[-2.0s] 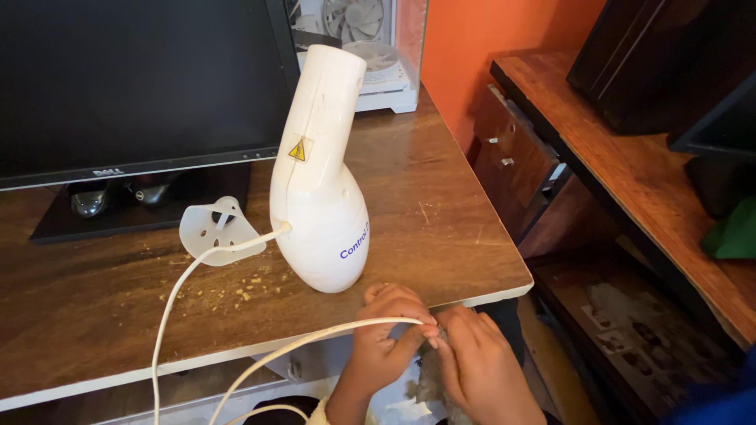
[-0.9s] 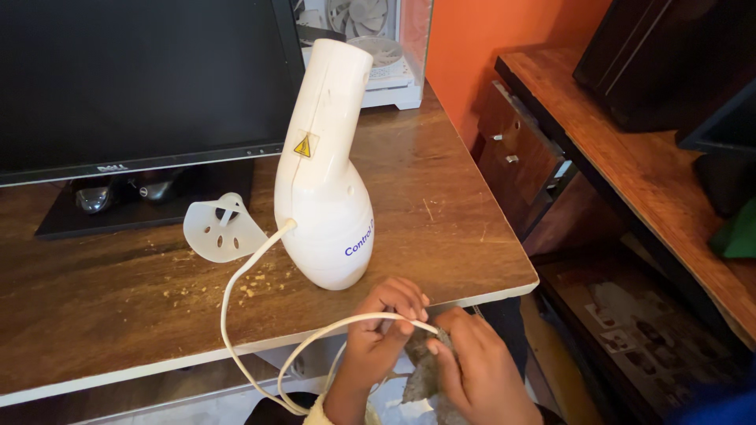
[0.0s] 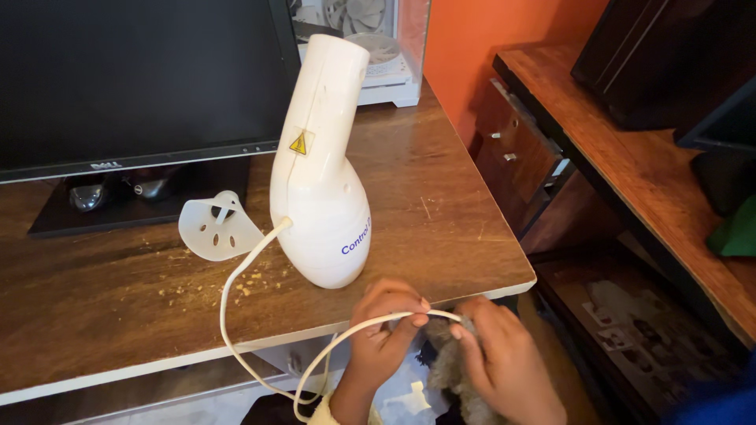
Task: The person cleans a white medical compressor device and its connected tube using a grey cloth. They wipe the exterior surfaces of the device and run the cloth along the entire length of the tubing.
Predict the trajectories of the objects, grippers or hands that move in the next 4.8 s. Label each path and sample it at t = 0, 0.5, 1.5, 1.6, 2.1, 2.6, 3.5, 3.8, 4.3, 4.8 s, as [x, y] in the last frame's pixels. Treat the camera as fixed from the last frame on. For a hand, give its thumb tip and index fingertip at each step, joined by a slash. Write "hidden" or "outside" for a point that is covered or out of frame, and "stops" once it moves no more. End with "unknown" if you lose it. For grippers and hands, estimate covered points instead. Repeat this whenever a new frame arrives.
grey cloth: [449, 366] [436, 372] [431, 373] [428, 375] [445, 364] [423, 366] [432, 368] [459, 365] [432, 378] [456, 374]
white power cord with plug: [310, 371] [314, 371] [308, 372] [301, 366] [298, 356] [281, 347] [291, 350] [311, 362] [295, 361] [283, 345]
left hand: [426, 316]/[419, 306] [442, 321]/[440, 321] [435, 325]/[427, 323] [432, 323]/[423, 319] [406, 309]/[399, 297] [381, 304]/[390, 304] [386, 314]/[393, 309] [403, 325]/[401, 296] [412, 329]/[422, 320] [368, 312]/[387, 311]
right hand: [456, 328]/[461, 316] [446, 337]/[445, 323] [438, 339]/[440, 327] [434, 341]/[437, 327] [450, 334]/[455, 327] [425, 345]/[434, 334] [431, 345]/[438, 334] [463, 331]/[468, 324] [430, 348]/[439, 339] [451, 343]/[453, 336]

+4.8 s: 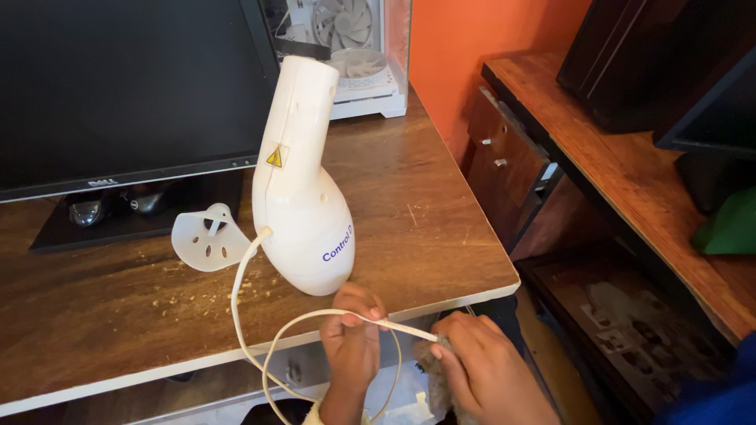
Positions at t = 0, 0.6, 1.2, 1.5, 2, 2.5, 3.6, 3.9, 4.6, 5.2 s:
grey cloth: [438, 378] [427, 380] [412, 384] [411, 384] [429, 381] [421, 382] [409, 385] [424, 388] [413, 386] [423, 380]
white power cord with plug: [269, 352] [265, 358] [275, 371] [266, 361] [267, 361] [272, 369] [278, 371] [264, 354] stops
left hand: [352, 318]/[372, 317] [369, 326]/[386, 327] [400, 335]/[409, 334] [368, 330]/[389, 331] [369, 327]/[384, 326] [393, 335]/[402, 334] [399, 333]/[406, 332] [354, 325]/[371, 323] [398, 336]/[405, 331] [388, 329]/[394, 325]
right hand: [434, 347]/[436, 340] [426, 346]/[433, 339] [411, 353]/[421, 346] [411, 358]/[417, 348] [428, 346]/[433, 339] [420, 351]/[429, 342] [411, 359]/[417, 344] [420, 354]/[426, 343] [410, 355]/[419, 340] [417, 345]/[428, 338]

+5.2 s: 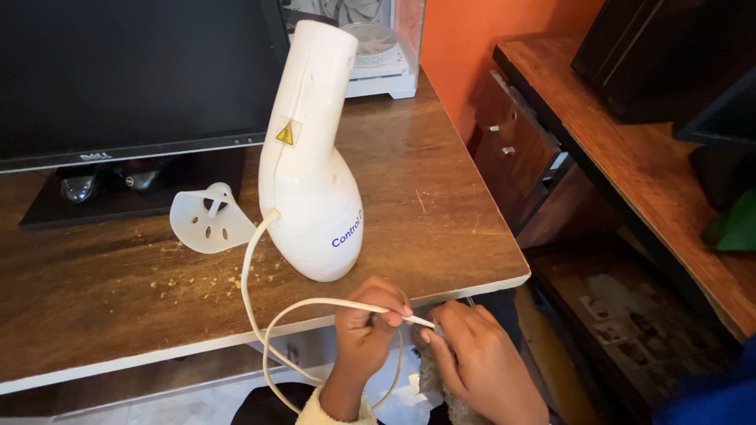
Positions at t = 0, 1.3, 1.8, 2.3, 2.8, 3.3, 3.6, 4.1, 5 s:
white power cord with plug: [267, 335] [279, 338] [288, 349] [276, 339] [290, 351] [287, 343] [286, 341] [292, 348] [278, 339]
left hand: [398, 318]/[403, 313] [418, 320]/[417, 315] [432, 333]/[428, 324] [395, 320]/[404, 313] [429, 324]/[426, 321] [417, 323]/[421, 319] [408, 319]/[413, 311] [431, 325]/[426, 320] [418, 326]/[410, 319]
right hand: [426, 334]/[437, 327] [426, 352]/[429, 318] [431, 347]/[430, 320] [424, 341]/[432, 329] [432, 339]/[433, 322] [422, 340]/[427, 324] [434, 331]/[438, 320] [432, 334]/[435, 318] [426, 339]/[431, 327]

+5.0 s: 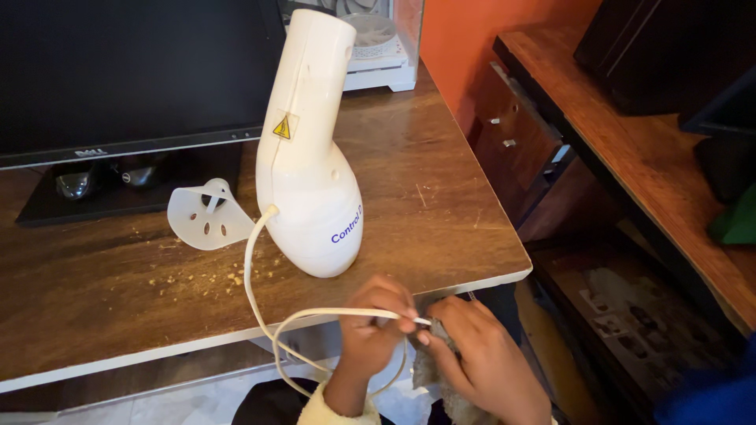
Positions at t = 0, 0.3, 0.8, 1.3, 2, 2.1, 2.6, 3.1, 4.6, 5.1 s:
white power cord with plug: [276, 335] [278, 336] [274, 335] [275, 333] [268, 324] [267, 324] [269, 329] [266, 323] [271, 330] [271, 332]

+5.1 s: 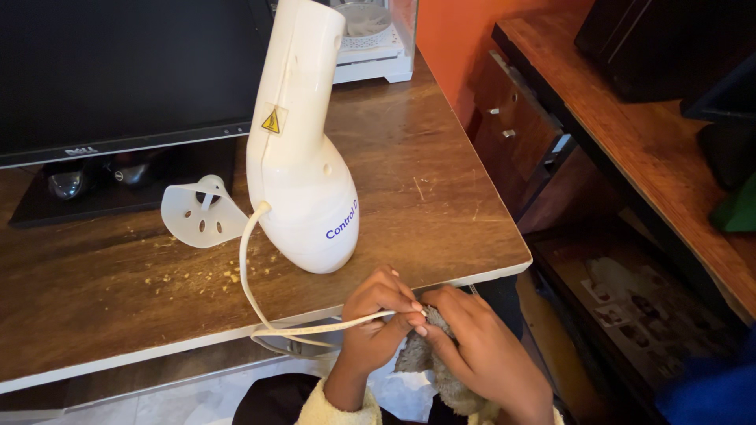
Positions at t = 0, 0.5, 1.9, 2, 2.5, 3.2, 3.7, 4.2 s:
left hand: [422, 313]/[410, 311] [430, 315]/[415, 309] [435, 323]/[419, 316] [434, 322]/[418, 315] stops
right hand: [420, 325]/[423, 312] [432, 322]/[434, 301] [431, 308]/[437, 305] [432, 309]/[438, 305] [431, 310]/[435, 303] stops

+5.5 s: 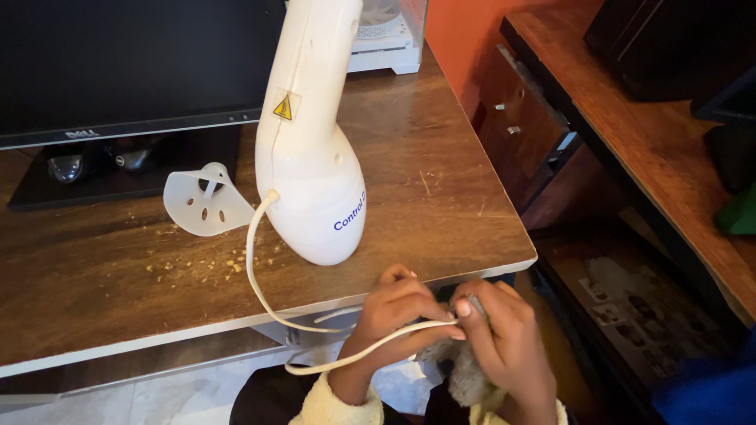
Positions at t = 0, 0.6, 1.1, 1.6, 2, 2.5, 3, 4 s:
grey cloth: [463, 368] [448, 356] [492, 313] [437, 328] [447, 329] [464, 318] [418, 335] [414, 339]
white power cord with plug: [287, 323] [288, 321] [310, 337] [292, 324] [296, 329] [265, 304] [247, 300] [246, 299]
left hand: [459, 340]/[439, 318] [441, 317]/[414, 310] [398, 298]/[385, 293] [391, 294]/[379, 289] [428, 313]/[408, 289] [367, 273]/[369, 268] [333, 276]/[356, 284] [325, 281]/[353, 293]
right hand: [462, 298]/[459, 303] [453, 302]/[447, 297] [541, 276]/[524, 269] [417, 318]/[435, 276] [425, 315]/[445, 280] [444, 308]/[474, 282] [402, 334]/[401, 312] [392, 316]/[398, 302]

